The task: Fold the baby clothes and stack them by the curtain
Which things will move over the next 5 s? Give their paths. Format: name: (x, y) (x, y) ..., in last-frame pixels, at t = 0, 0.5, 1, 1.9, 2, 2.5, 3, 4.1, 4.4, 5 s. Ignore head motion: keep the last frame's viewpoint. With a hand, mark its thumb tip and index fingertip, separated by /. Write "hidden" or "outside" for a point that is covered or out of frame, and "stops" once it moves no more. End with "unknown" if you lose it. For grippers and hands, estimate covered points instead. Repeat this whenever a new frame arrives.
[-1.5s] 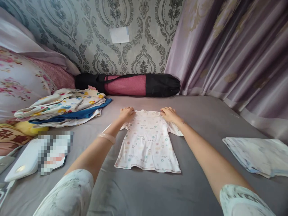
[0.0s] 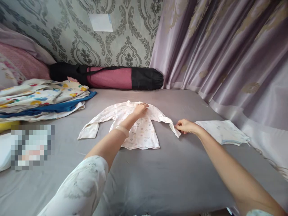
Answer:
left hand: (146, 109)/(149, 108) (151, 111)/(153, 109) (152, 110)/(153, 107) (155, 114)/(155, 109) (155, 114)/(155, 109) (156, 114)/(154, 108) (155, 114)/(154, 108) (155, 114)/(153, 108) (155, 114)/(153, 108) (148, 117)/(148, 112)
right hand: (173, 126)/(177, 129) (174, 124)/(176, 125) (185, 109)/(186, 105) (176, 111)/(175, 113) (171, 110)/(170, 112) (170, 109)/(168, 109) (158, 115)/(161, 111) (186, 119)/(183, 114) (180, 115)/(177, 112) (151, 112)/(152, 107)

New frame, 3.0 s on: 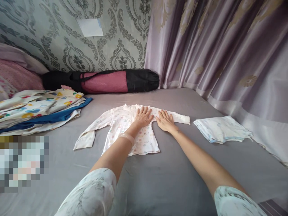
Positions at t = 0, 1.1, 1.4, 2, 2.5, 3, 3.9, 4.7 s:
left hand: (153, 116)/(152, 109) (153, 116)/(151, 110) (153, 116)/(151, 110) (146, 119)/(146, 114) (113, 134)/(114, 124) (81, 137)/(78, 135) (83, 136)/(79, 139) (66, 128)/(61, 130)
right hand: (157, 117)/(159, 112) (185, 118)/(182, 114) (178, 115)/(176, 112) (149, 114)/(150, 109) (135, 112)/(140, 106) (133, 111)/(138, 105) (115, 113)/(120, 107) (115, 113)/(120, 107)

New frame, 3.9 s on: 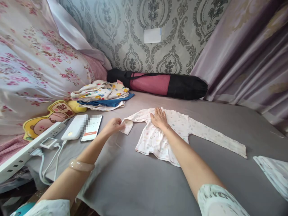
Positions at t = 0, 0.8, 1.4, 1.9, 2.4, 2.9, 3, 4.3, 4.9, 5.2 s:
left hand: (125, 125)/(122, 126) (115, 114)/(111, 114) (114, 110)/(113, 105) (116, 112)/(118, 109) (148, 116)/(147, 112) (124, 114)/(122, 110) (123, 114)/(121, 110) (143, 144)/(138, 144) (146, 143)/(144, 139) (196, 174)/(193, 168)
right hand: (151, 113)/(156, 109) (151, 113)/(156, 109) (151, 114)/(156, 109) (152, 114)/(156, 109) (153, 114)/(156, 109) (153, 114)/(156, 109) (152, 114)/(156, 109) (189, 157)/(192, 160) (193, 150)/(196, 153) (194, 135)/(190, 134)

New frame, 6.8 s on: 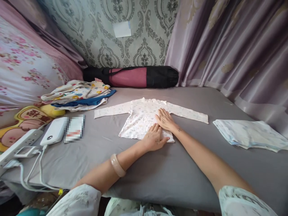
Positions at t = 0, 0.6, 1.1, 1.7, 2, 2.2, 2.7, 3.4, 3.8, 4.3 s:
left hand: (169, 137)/(163, 129) (128, 113)/(130, 113) (127, 110)/(129, 111) (136, 114)/(138, 110) (142, 117)/(138, 110) (141, 118)/(138, 111) (141, 129)/(139, 120) (138, 127)/(136, 123) (149, 127)/(149, 124) (151, 126)/(152, 123)
right hand: (156, 116)/(159, 110) (120, 134)/(122, 133) (123, 130)/(123, 134) (142, 116)/(139, 115) (147, 116)/(148, 110) (147, 118)/(149, 111) (150, 127)/(150, 119) (164, 123)/(160, 120) (204, 114)/(201, 112) (202, 118)/(201, 117)

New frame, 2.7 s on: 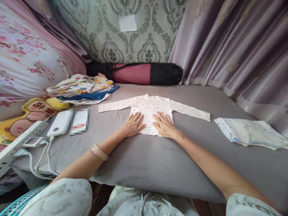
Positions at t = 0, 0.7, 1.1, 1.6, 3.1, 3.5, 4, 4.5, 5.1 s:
pale pink patterned long-sleeve baby shirt: (150, 115) (150, 115) (150, 116) (150, 116) (153, 116) (154, 116) (156, 114) (154, 116) (151, 115)
left hand: (144, 125)/(142, 116) (142, 123)/(140, 118) (153, 123)/(152, 120) (155, 122)/(155, 120) (155, 98)/(157, 101) (161, 100)/(158, 103) (156, 92)/(154, 95) (147, 96)/(145, 98) (142, 101)/(142, 95)
right hand: (154, 123)/(153, 116) (168, 119)/(164, 116) (206, 112)/(204, 111) (205, 117)/(203, 116) (161, 98)/(160, 100) (171, 94)/(170, 94) (180, 96)/(179, 94) (175, 97)/(172, 96) (159, 103)/(164, 100)

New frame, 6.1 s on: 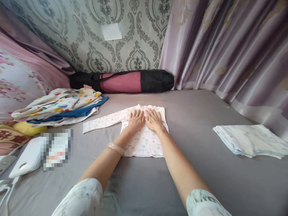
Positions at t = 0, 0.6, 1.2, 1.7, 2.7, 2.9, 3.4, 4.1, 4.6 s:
left hand: (144, 117)/(143, 112) (141, 116)/(137, 111) (138, 115)/(134, 111) (139, 116)/(135, 111) (136, 116)/(134, 111) (140, 115)/(137, 111) (141, 116)/(137, 110) (140, 115)/(135, 110) (102, 118)/(98, 114)
right hand: (147, 117)/(146, 111) (154, 114)/(157, 109) (154, 111)/(159, 106) (146, 111)/(149, 106) (137, 109)/(137, 104) (143, 110)/(144, 105) (148, 110)/(150, 104) (152, 112)/(155, 107) (145, 113)/(150, 107)

